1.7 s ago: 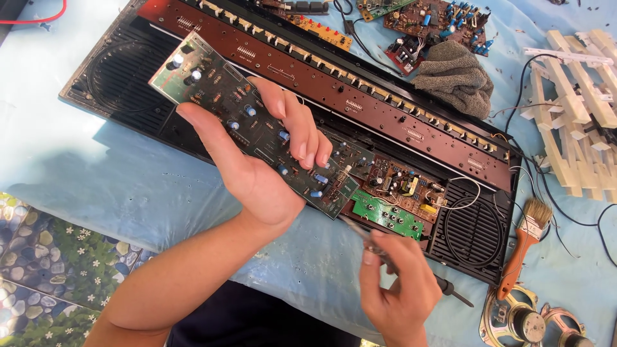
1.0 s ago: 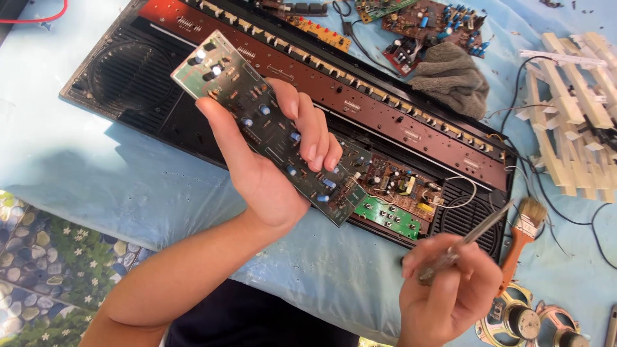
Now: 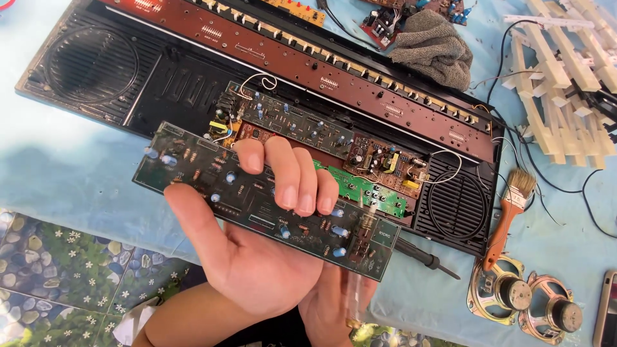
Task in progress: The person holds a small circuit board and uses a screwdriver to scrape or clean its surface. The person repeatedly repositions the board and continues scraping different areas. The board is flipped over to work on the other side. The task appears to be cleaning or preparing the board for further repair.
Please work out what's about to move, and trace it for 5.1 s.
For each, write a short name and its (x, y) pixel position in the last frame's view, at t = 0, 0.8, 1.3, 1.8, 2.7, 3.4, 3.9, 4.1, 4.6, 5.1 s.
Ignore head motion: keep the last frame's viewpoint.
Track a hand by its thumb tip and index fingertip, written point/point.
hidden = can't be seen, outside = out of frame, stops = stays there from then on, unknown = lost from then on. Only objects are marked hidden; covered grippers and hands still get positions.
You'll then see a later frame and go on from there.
long dark green circuit board: (265, 200) (258, 195) (259, 198) (251, 200) (252, 204) (252, 206) (249, 205) (249, 206) (249, 206) (254, 208)
clear-handled tester screwdriver: (355, 284) (396, 256) (392, 260) (372, 273) (371, 274) (380, 279) (377, 275) stops
left hand: (178, 190)/(264, 174) (212, 179)/(278, 173) (215, 182)/(270, 180) (209, 192)/(268, 190) (207, 194)/(268, 194) (205, 203)/(266, 196) (203, 203)/(264, 197) (203, 203)/(264, 197) (202, 205)/(264, 197) (206, 206)/(270, 198)
right hand: (321, 250)/(347, 216) (430, 273)/(388, 239) (390, 243)/(345, 263) (352, 241)/(325, 273) (353, 243)/(325, 276) (370, 250)/(341, 274) (367, 249)/(337, 272) (362, 247)/(332, 273) (360, 244)/(329, 272) (359, 242)/(336, 269)

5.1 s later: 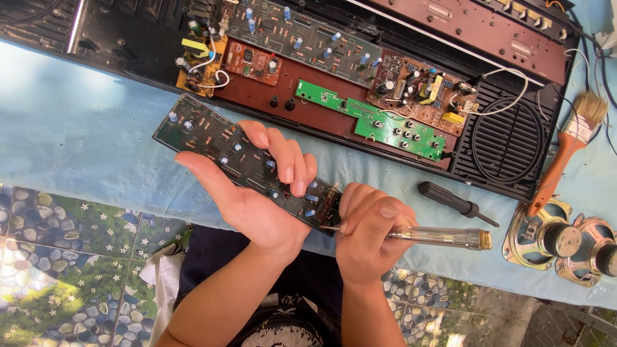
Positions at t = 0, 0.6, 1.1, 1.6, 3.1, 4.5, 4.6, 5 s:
long dark green circuit board: (247, 164) (251, 167) (250, 167) (253, 174) (252, 200) (247, 168) stops
clear-handled tester screwdriver: (407, 233) (410, 233) (409, 233) (410, 236) (403, 257) (393, 269) (396, 268) (392, 272)
left hand: (180, 165)/(267, 149) (182, 167)/(267, 151) (182, 167)/(267, 151) (182, 172)/(269, 157) (181, 207)/(273, 168) (186, 157)/(272, 156) stops
right hand: (387, 200)/(357, 231) (390, 199)/(356, 229) (393, 197)/(353, 229) (392, 203)/(356, 232) (384, 239)/(348, 255) (357, 239)/(331, 250) (360, 241)/(333, 251) (354, 243)/(332, 251)

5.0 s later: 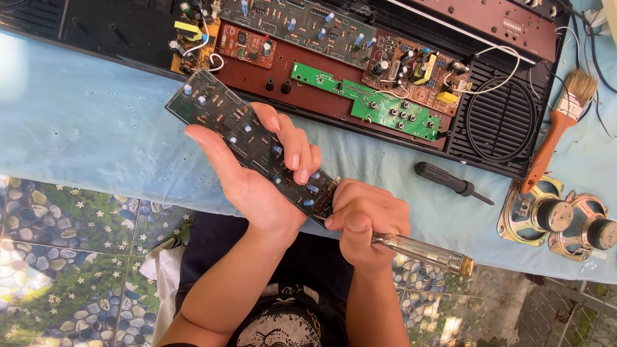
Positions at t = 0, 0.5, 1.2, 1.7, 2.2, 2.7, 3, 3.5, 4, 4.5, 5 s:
clear-handled tester screwdriver: (393, 243) (396, 251) (400, 260) (390, 264) (404, 245) (401, 236) (404, 235) (404, 229) (400, 229) (401, 220) (399, 227)
left hand: (192, 136)/(276, 134) (194, 133)/(278, 131) (190, 138)/(273, 133) (190, 139)/(276, 134) (185, 148)/(270, 134) (186, 149)/(270, 135) stops
right hand: (357, 215)/(334, 228) (362, 230)/(337, 230) (371, 241)/(342, 234) (363, 242)/(341, 234) (375, 232)/(343, 226) (377, 208)/(340, 222) (384, 205)/(342, 220) (385, 198)/(342, 221) stops

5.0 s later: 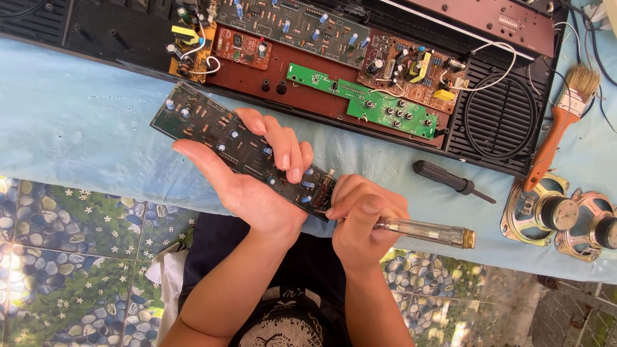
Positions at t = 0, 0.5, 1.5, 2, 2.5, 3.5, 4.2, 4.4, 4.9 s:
long dark green circuit board: (244, 150) (251, 152) (250, 153) (251, 153) (249, 149) (248, 152) (247, 157) (243, 160) outside
clear-handled tester screwdriver: (393, 225) (405, 229) (410, 228) (430, 222) (488, 259) (522, 300) (526, 315) (536, 332) outside
left hand: (178, 153)/(264, 136) (183, 154)/(268, 137) (181, 153)/(265, 135) (180, 149)/(263, 134) (185, 153)/(267, 135) (181, 152)/(262, 137) (173, 153)/(257, 138) (193, 161)/(264, 143) outside
right hand: (375, 194)/(335, 220) (389, 199)/(346, 220) (400, 203)/(354, 221) (442, 203)/(375, 224) (541, 257)/(453, 281) (590, 310)/(485, 326) (590, 329)/(489, 336) (608, 342)/outside outside

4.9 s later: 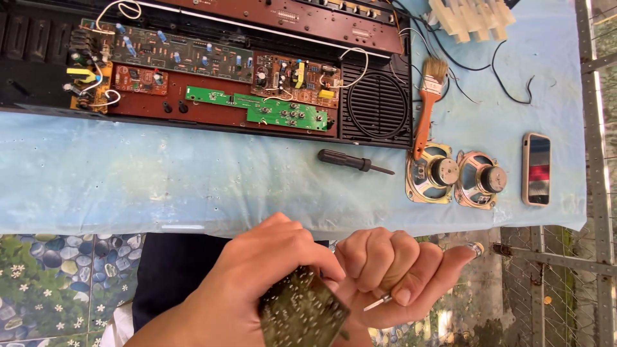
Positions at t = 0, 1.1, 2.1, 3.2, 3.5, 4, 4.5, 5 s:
long dark green circuit board: (297, 297) (285, 290) (265, 291) (261, 286) (262, 285) (258, 286) (265, 286) (265, 286)
clear-handled tester screwdriver: (426, 276) (414, 302) outside outside (446, 344) outside outside (439, 342)
left hand: (343, 325)/(333, 282) (335, 300)/(317, 291) (318, 315)/(330, 306) (322, 311)/(322, 310) (318, 313)/(325, 304) (315, 308)/(316, 308) (321, 309)/(322, 311) (319, 304)/(323, 299)
right hand: (467, 254)/(401, 297) (461, 281)/(385, 327) outside outside outside (350, 339)/(357, 344) outside/(366, 344) outside/(368, 344)

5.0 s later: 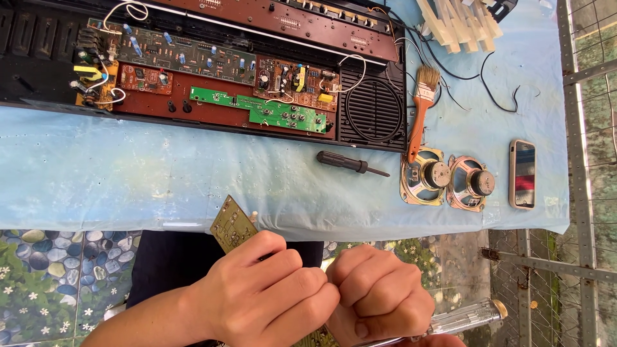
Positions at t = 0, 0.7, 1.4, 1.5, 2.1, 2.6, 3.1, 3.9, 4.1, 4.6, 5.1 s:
long dark green circuit board: (270, 274) (277, 275) (290, 289) (298, 293) (307, 285) (306, 293) (303, 301) (306, 304) (306, 310) (309, 292) (303, 280)
clear-handled tester screwdriver: (436, 326) (435, 328) (419, 289) (422, 290) (404, 286) (404, 292) (408, 295) (413, 302) (433, 315) (432, 318) (437, 313)
left hand: (323, 291)/(325, 288) (324, 294)/(324, 298) (329, 311)/(343, 288) (332, 311)/(335, 285) (349, 306)/(334, 272) (346, 313)/(334, 284) (344, 322)/(332, 297) (331, 326)/(328, 290) outside/(332, 297) (340, 318)/(337, 282) (331, 292)/(326, 268)
right hand: (454, 341)/(368, 330) (454, 343)/(368, 332) (460, 278)/(393, 314) (458, 279)/(388, 314) (441, 265)/(382, 311) (435, 267)/(385, 319) (436, 279)/(383, 330) (447, 290)/(386, 325) (465, 316)/(383, 330) (464, 327)/(384, 316) (446, 327)/(375, 303)

